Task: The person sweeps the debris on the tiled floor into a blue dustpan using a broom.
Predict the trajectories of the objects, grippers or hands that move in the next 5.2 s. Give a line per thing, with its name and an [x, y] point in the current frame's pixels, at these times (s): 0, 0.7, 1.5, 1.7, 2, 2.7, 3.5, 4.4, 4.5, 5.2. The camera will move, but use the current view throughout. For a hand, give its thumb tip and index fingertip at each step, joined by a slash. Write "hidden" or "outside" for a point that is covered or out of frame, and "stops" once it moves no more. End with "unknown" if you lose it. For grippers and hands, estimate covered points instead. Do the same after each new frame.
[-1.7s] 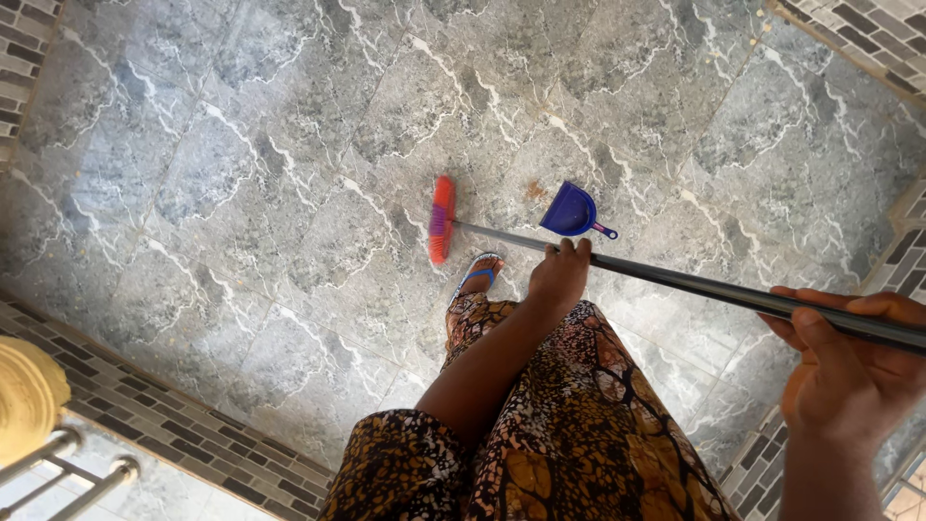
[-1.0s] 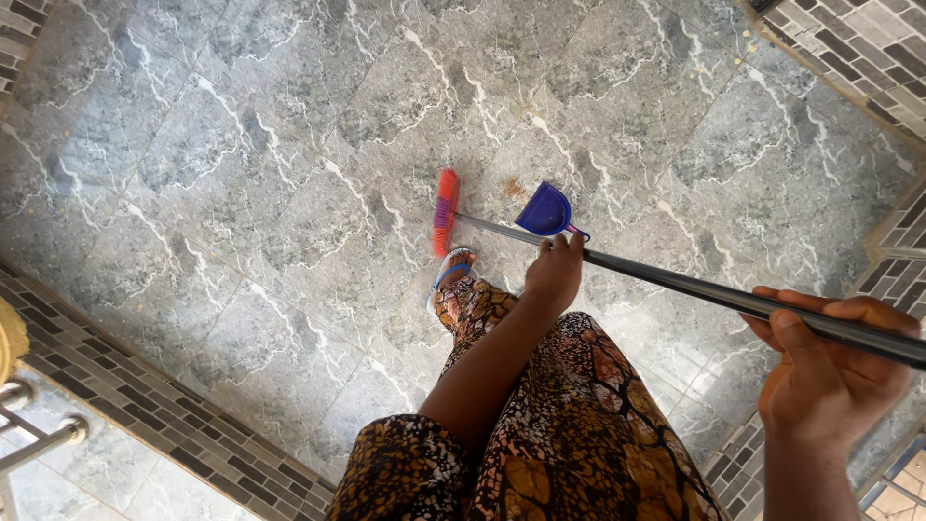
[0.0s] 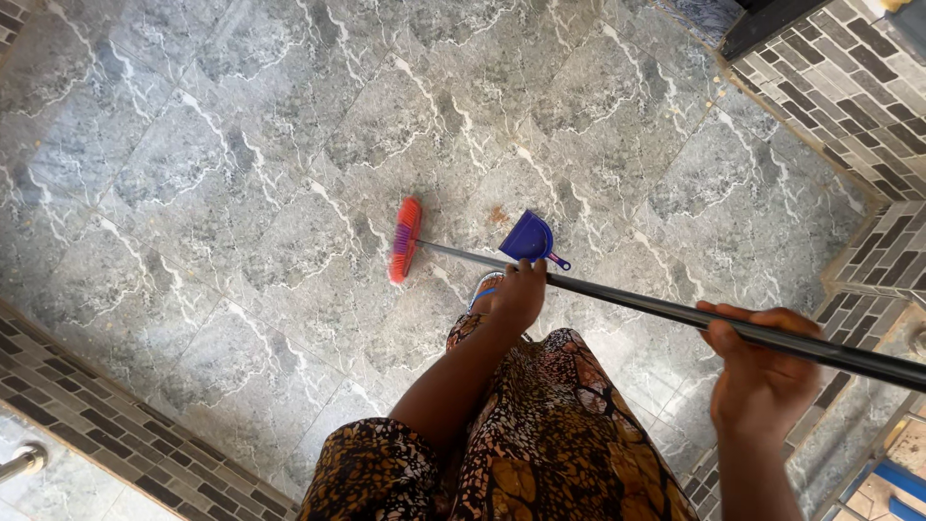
long-handled broom with red and purple bristles: [561, 281] [569, 274] [535, 261] [548, 257] [561, 253] [591, 262] [579, 267] [511, 269] [510, 263] [465, 274]
left hand: [538, 285]/[539, 263] [549, 283]/[547, 258] [517, 267]/[517, 246] [525, 261]/[528, 242] [542, 259]/[548, 240] [571, 267]/[574, 251] [561, 275]/[563, 257] [508, 277]/[506, 260] [507, 269]/[504, 252] [475, 279]/[470, 263]
right hand: [726, 324]/[757, 330] [729, 322]/[767, 321] [679, 301]/[714, 293] [682, 296]/[716, 287] [717, 300]/[756, 294] [771, 322]/[808, 324] [776, 310]/[816, 305] [649, 271]/[674, 260] [627, 274]/[650, 259] [556, 260]/[574, 243]

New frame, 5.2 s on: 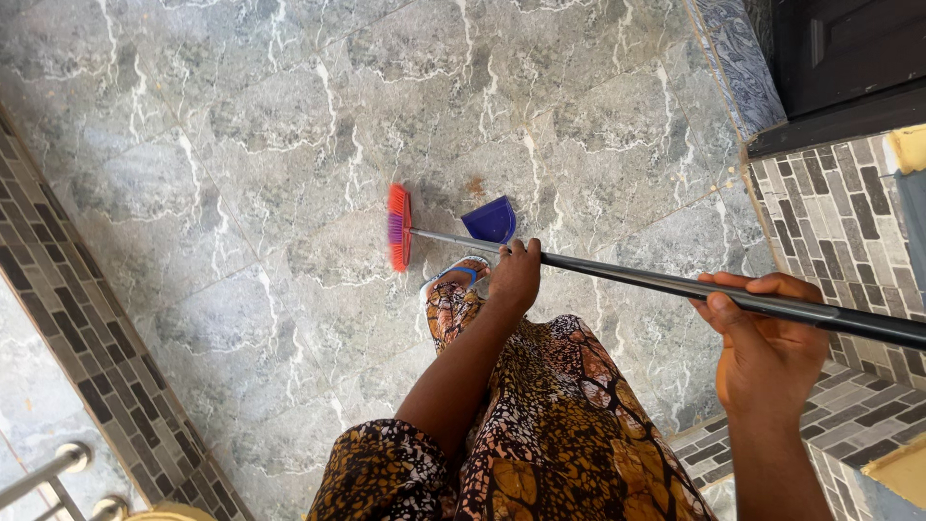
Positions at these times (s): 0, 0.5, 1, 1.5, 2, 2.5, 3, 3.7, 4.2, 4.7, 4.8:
long-handled broom with red and purple bristles: [556, 260] [555, 251] [521, 257] [483, 255] [511, 246] [476, 240] [451, 246] [461, 245] [490, 240] [515, 243] [505, 249]
left hand: [532, 265]/[532, 247] [537, 253]/[538, 240] [506, 258]/[508, 244] [477, 261]/[476, 244] [504, 247]/[506, 229] [474, 243]/[477, 224] [455, 249]/[453, 233] [465, 247]/[466, 234] [487, 243]/[487, 227] [504, 240]/[504, 228] [495, 243]/[495, 230]
right hand: [723, 297]/[757, 290] [735, 284]/[771, 281] [651, 295]/[677, 292] [627, 286]/[653, 280] [686, 284]/[696, 278] [595, 284]/[622, 280] [580, 276]/[604, 274] [588, 270]/[614, 270] [604, 280]/[632, 279] [664, 299]/[696, 301] [639, 307]/[665, 303]

